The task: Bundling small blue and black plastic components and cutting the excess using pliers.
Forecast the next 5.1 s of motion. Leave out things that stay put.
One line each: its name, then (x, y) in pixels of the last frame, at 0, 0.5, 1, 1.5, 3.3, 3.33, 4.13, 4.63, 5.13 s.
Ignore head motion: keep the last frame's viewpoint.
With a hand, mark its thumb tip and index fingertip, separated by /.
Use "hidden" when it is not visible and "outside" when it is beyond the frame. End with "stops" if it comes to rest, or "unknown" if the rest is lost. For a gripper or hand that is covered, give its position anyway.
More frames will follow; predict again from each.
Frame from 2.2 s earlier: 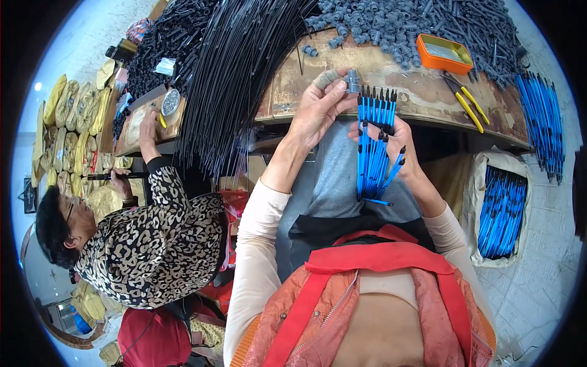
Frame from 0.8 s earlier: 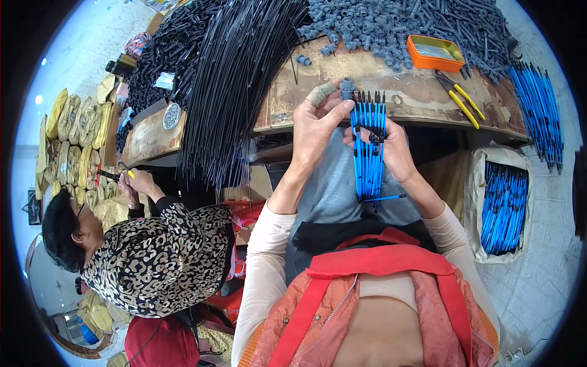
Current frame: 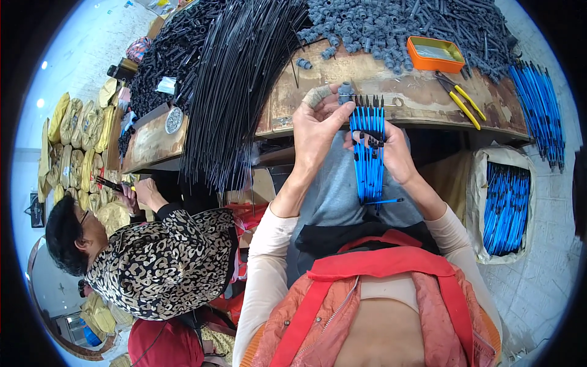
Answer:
bundle of blue and black ribs with grey hub: (369, 148) (366, 145) (368, 150) (369, 156) (364, 193) (363, 196) (346, 210) (349, 205) (352, 202)
left hand: (351, 107)/(339, 87) (344, 103)/(333, 87) (347, 105)/(341, 89) (354, 110)/(349, 92) (338, 162)/(350, 137) (338, 161)/(348, 135) (325, 180)/(317, 170) (326, 173)/(329, 155) (329, 158)/(333, 145)
right hand: (361, 135)/(353, 126) (368, 137)/(368, 119) (375, 134)/(370, 118) (375, 137)/(368, 129) (364, 187)/(354, 187) (363, 189)/(353, 187) (345, 204)/(343, 192) (355, 193)/(348, 183) (356, 183)/(352, 178)

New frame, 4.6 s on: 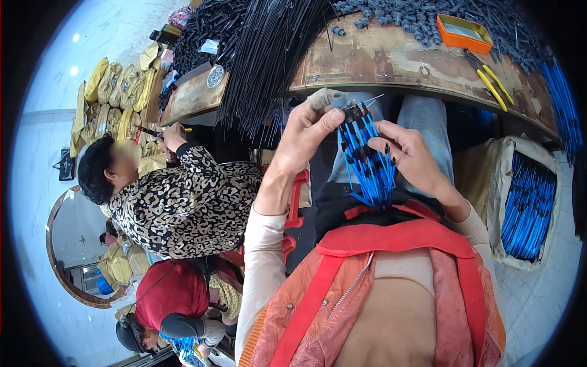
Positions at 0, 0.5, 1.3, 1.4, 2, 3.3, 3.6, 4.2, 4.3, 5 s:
bundle of blue and black ribs with grey hub: (365, 152) (368, 151) (361, 156) (361, 158) (354, 168) (334, 186) (340, 178) (360, 174) (353, 173) (350, 172)
yellow-handled pliers: (486, 76) (486, 76) (486, 76) (486, 76) (486, 76) (486, 76) (486, 76) (482, 73) (483, 72) (390, 113)
left hand: (341, 113)/(349, 102) (346, 101)/(354, 96) (347, 114)/(352, 104) (345, 114)/(352, 105) (345, 136)/(344, 125) (333, 152)/(323, 151) (337, 147)/(328, 148) (371, 152)/(368, 148) (367, 149)/(363, 145) (367, 148)/(360, 139)
right hand: (373, 144)/(367, 136) (374, 135)/(372, 131) (366, 143)/(373, 144) (366, 144)/(373, 146) (358, 158)/(363, 162) (338, 169)/(338, 165) (373, 175)/(370, 169) (483, 83)/(489, 71) (486, 84)/(490, 73) (413, 119)/(367, 96)

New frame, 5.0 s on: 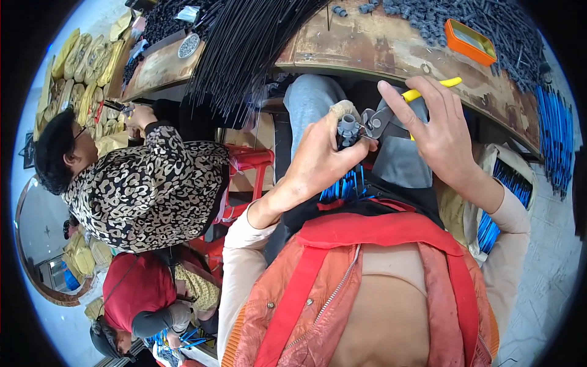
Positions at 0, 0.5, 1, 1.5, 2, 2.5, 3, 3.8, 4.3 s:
bundle of blue and black ribs with grey hub: (347, 165) (357, 177) (351, 177) (349, 169) (352, 173) (355, 173) (341, 157) (346, 160) (345, 165)
yellow-handled pliers: (404, 110) (424, 176) (417, 165) (413, 164) (421, 160) (424, 151) (406, 147) (410, 148) (403, 157)
left hand: (369, 142)/(361, 130) (370, 174)/(372, 162) (371, 164)/(381, 140) (369, 155)/(382, 133) (375, 164)/(376, 148) (380, 150)/(380, 140) (364, 131)/(351, 121) (366, 127)/(359, 123) (368, 146)/(359, 131)
right hand: (421, 119)/(384, 87) (420, 207)/(409, 167) (425, 192)/(411, 162) (422, 192)/(410, 169) (422, 146)/(429, 181) (429, 155)/(428, 156) (406, 158)/(394, 149) (407, 158)/(396, 148) (400, 165)/(389, 155)

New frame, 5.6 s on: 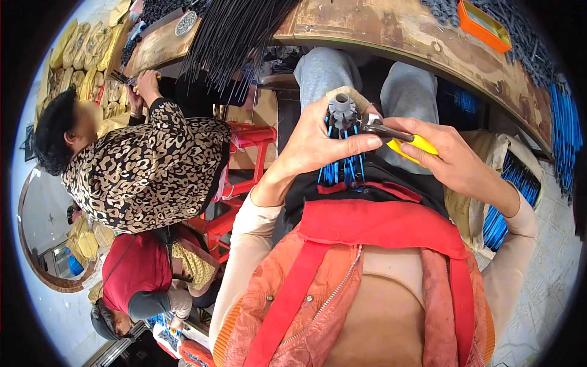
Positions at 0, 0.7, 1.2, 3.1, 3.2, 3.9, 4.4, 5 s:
bundle of blue and black ribs with grey hub: (342, 145) (351, 144) (351, 143) (326, 152) (325, 156) (344, 153) (291, 90) (424, 108)
yellow-handled pliers: (400, 139) (432, 126) (444, 132) (386, 151) (384, 157) (415, 142) (492, 87) (517, 76)
left hand: (379, 146)/(368, 119) (380, 130)/(377, 95) (380, 138)/(379, 104) (362, 145)/(351, 128) (362, 152)/(350, 134) (375, 138)/(362, 122) (230, 24)/(240, 37) (342, 30)/(358, 41)
right hand: (405, 149)/(386, 123) (416, 143)/(424, 104) (423, 150)/(424, 120) (387, 153)/(385, 160) (386, 157)/(385, 165) (408, 156)/(415, 148) (481, 100)/(487, 81) (434, 141)/(466, 64)

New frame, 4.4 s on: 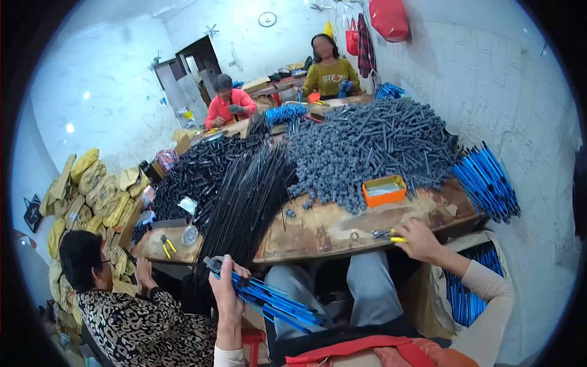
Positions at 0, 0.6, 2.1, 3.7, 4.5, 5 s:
bundle of blue and black ribs with grey hub: (266, 297) (349, 283) (327, 307) (336, 325) (327, 325) (337, 322)
yellow-handled pliers: (394, 236) (403, 220) stops
left hand: (229, 258)/(235, 267) (292, 251)/(303, 256) (312, 313)/(320, 302) (323, 322)/(325, 318) (320, 316)/(319, 321) (330, 310)/(327, 316)
right hand: (396, 248)/(395, 232) (351, 299)/(355, 246) (330, 311)/(324, 302) (331, 329)/(334, 311) (331, 324)/(327, 320) (343, 315)/(340, 308)

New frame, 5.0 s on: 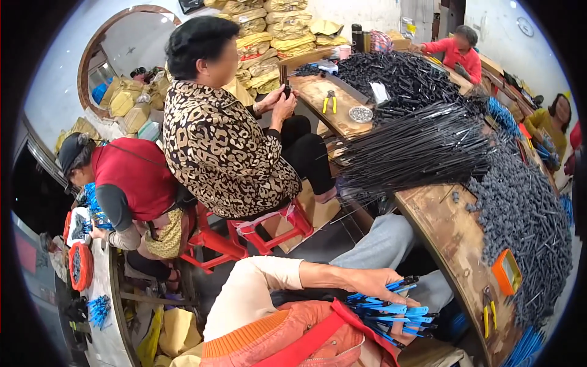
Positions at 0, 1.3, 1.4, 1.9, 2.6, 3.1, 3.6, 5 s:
bundle of blue and black ribs with grey hub: (390, 314) (403, 294) (408, 293) (416, 292) (409, 296) (400, 319) (384, 320) (414, 291)
left hand: (405, 305)/(394, 303) (411, 282)/(403, 287) (414, 281)/(407, 286) (422, 281)/(414, 288) (417, 286)/(409, 288) (383, 318)/(395, 312) (378, 321)/(386, 311) (411, 284)/(409, 283)
right hand: (396, 313)/(401, 306) (410, 298)/(407, 291) (413, 297)/(410, 290) (421, 298)/(416, 289) (419, 302)/(416, 293) (407, 326)/(408, 313) (395, 329)/(394, 316) (489, 279)/(492, 271)

